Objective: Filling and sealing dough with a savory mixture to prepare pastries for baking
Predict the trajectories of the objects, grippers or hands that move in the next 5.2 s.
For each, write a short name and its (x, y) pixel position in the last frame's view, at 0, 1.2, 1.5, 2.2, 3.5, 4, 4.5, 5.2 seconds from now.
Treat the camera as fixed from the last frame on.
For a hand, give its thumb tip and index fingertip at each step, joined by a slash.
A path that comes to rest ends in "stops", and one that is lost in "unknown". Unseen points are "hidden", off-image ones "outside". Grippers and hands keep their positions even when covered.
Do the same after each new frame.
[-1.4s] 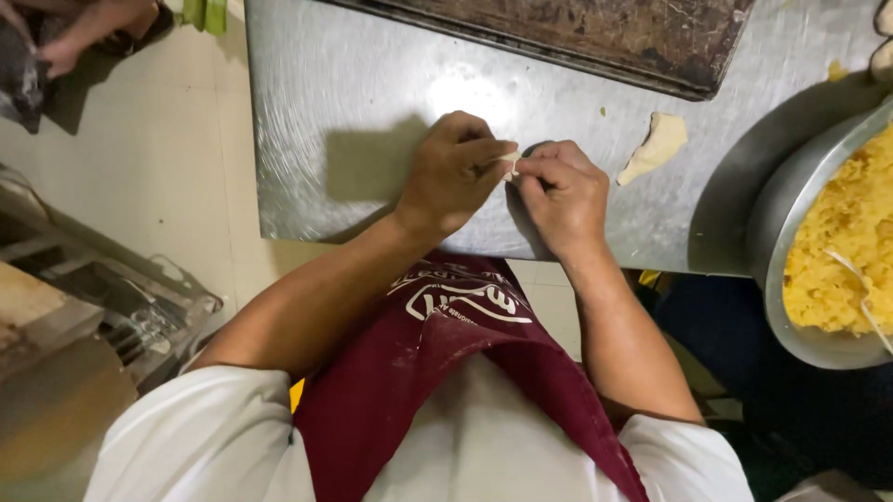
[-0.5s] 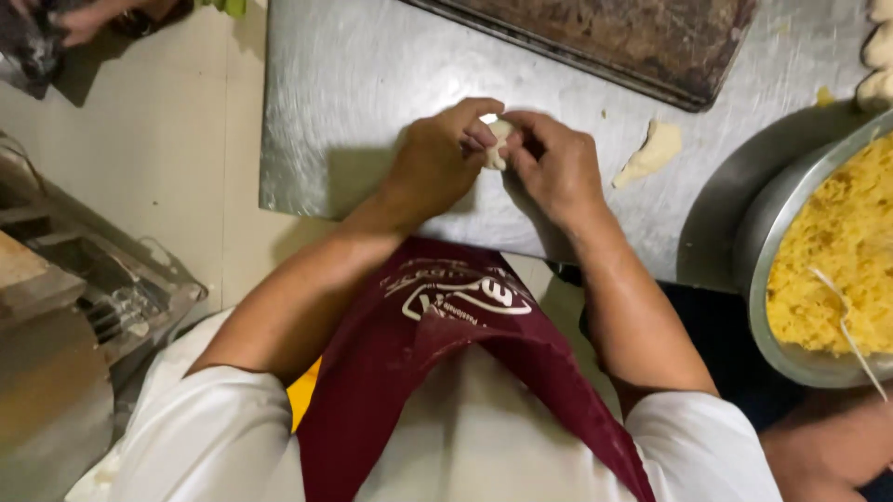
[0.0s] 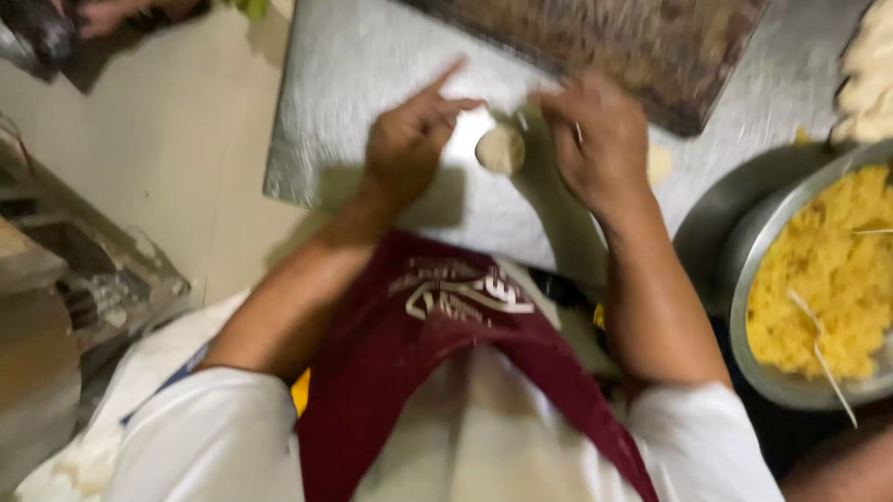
pale dough piece: (659, 165) (659, 165) (659, 165) (591, 216) (584, 238) (549, 163) (626, 216) (720, 244)
metal fork: (819, 349) (819, 349) (819, 349) (819, 349) (787, 305) (722, 275) (742, 284) (779, 339)
left hand: (451, 123)/(462, 70) outside (365, 11)/outside (573, 271)/(602, 242) (605, 252)/(613, 232) (581, 179)/(587, 159) (707, 208)/(690, 214) (793, 259)/(776, 245)
right hand: (555, 119)/(522, 102) outside (632, 159)/(653, 135) (665, 234)/(664, 219) (835, 355)/(832, 347) (753, 314)/(747, 300) (776, 315)/(772, 299) (808, 383)/(838, 363)

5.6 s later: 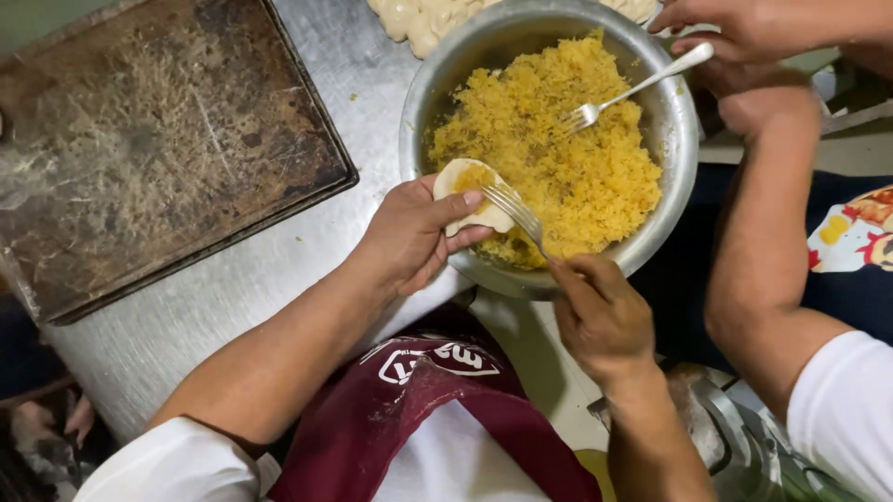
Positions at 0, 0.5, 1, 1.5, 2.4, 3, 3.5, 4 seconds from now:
pale dough piece: (472, 194) (381, 272) (260, 297) (306, 315) (310, 313) (309, 305) (285, 319) (258, 316)
metal fork: (539, 244) (565, 236) stops
left hand: (476, 194)/(480, 182) (370, 280)/(389, 238) (279, 341)/(262, 254) (307, 316)/(305, 303) (305, 317)/(295, 303) (313, 312)/(308, 304) (281, 336)/(253, 297) (164, 363)/(170, 349)
right hand: (563, 281)/(551, 266) (404, 262)/(401, 254) (267, 322)/(236, 307) (317, 305)/(304, 306) (336, 307)/(297, 288) (335, 315)/(315, 302) (335, 316)/(308, 302) (256, 293)/(251, 269)

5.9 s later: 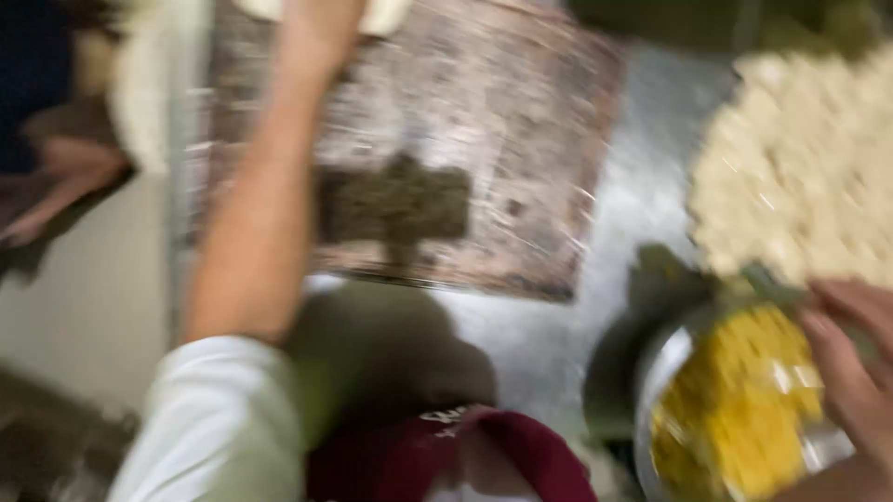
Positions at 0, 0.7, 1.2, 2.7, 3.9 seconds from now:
pale dough piece: (382, 14) hidden hidden hidden (335, 43)
small round dough piece: hidden hidden outside outside (485, 379)
left hand: (401, 11)/(384, 2) (684, 235)/(723, 223) (724, 244)/(731, 244) (711, 252)/(726, 245) (262, 368)/(273, 317)
right hand: (814, 316)/(822, 285) (727, 238)/(730, 220) outside outside (616, 287)/(609, 277)

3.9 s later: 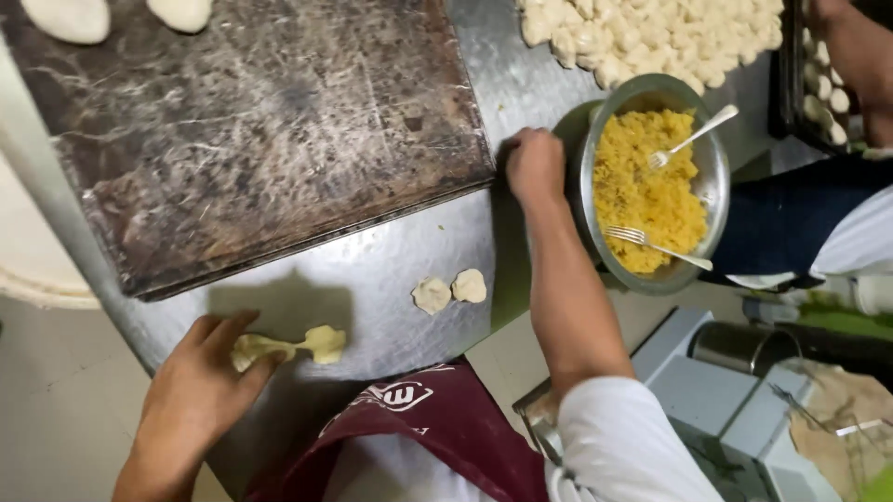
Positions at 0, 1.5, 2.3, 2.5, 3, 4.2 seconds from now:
small round dough piece: (470, 286) (481, 266) (477, 276) (474, 277) (469, 284) (476, 240)
small dough ball: (325, 343) (349, 345) stops
elongated dough lump: (258, 350) (291, 300) stops
left hand: (274, 357)/(256, 311) (480, 339)/(495, 304) (511, 349)/(501, 273) (517, 297)/(507, 250) (517, 282)/(506, 272) (548, 236)/(531, 227)
right hand: (526, 149)/(517, 146) (512, 273)/(505, 263) (688, 295)/(673, 273) (695, 259)/(692, 251) (698, 244)/(693, 261) (680, 260)/(677, 249)

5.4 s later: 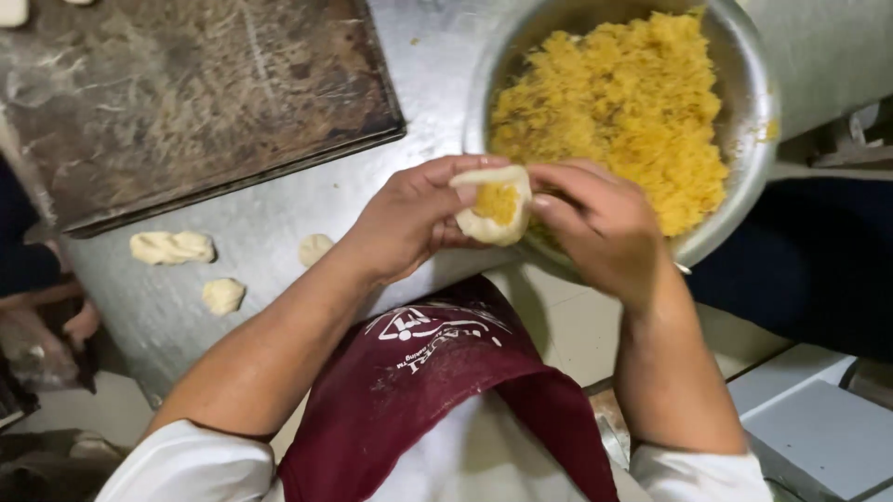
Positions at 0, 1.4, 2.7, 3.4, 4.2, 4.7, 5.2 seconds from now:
small round dough piece: (493, 204) (382, 240) outside hidden hidden hidden hidden
small round dough piece: (315, 250) (315, 250) (315, 250) (339, 247) (364, 249) (381, 253) (293, 248)
metal fork: (678, 265) (678, 265) (678, 265) (678, 265) (678, 265) (595, 214) (543, 238)
left hand: (477, 189)/(498, 160) (407, 234)/(386, 191) outside (202, 289)/(216, 273) (362, 275)/(336, 235) (374, 260)/(367, 255) (296, 246)/(301, 241)
right hand: (534, 193)/(528, 177) (421, 227)/(404, 202) (147, 13)/outside (318, 252)/(315, 234) (406, 221)/(390, 208) (631, 244)/(623, 230) (557, 263)/(549, 250)

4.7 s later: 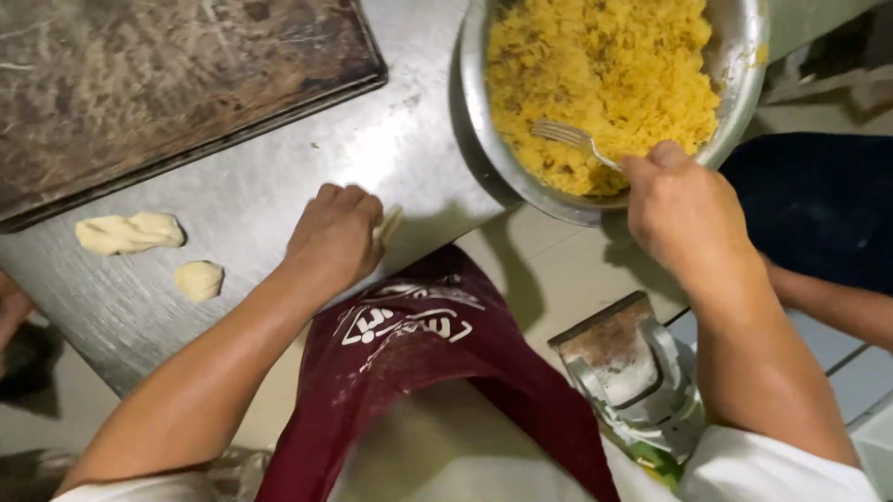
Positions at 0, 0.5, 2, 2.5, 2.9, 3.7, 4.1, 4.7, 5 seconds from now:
small round dough piece: (386, 226) (294, 228) (410, 170) (338, 197) (359, 200) (313, 207) (284, 212) outside hidden
small dough ball: (198, 280) (198, 280) (198, 280) (198, 280) (198, 280) (198, 280) (198, 280) (198, 280) (239, 278)
metal fork: (611, 163) (561, 194) (659, 161) stops
left hand: (383, 233)/(374, 229) (302, 225)/(303, 220) (410, 165)/(410, 131) (335, 210)/(336, 194) (354, 211)/(355, 194) (140, 303)/(123, 225) outside outside (2, 310)/outside
right hand: (646, 191)/(635, 178) (574, 217)/(565, 205) (444, 172)/(435, 149) (369, 202)/(365, 186) (383, 205)/(368, 149) (270, 154)/(254, 144) (330, 228)/(328, 203) (138, 178)/(149, 180) (234, 303)/(224, 296)

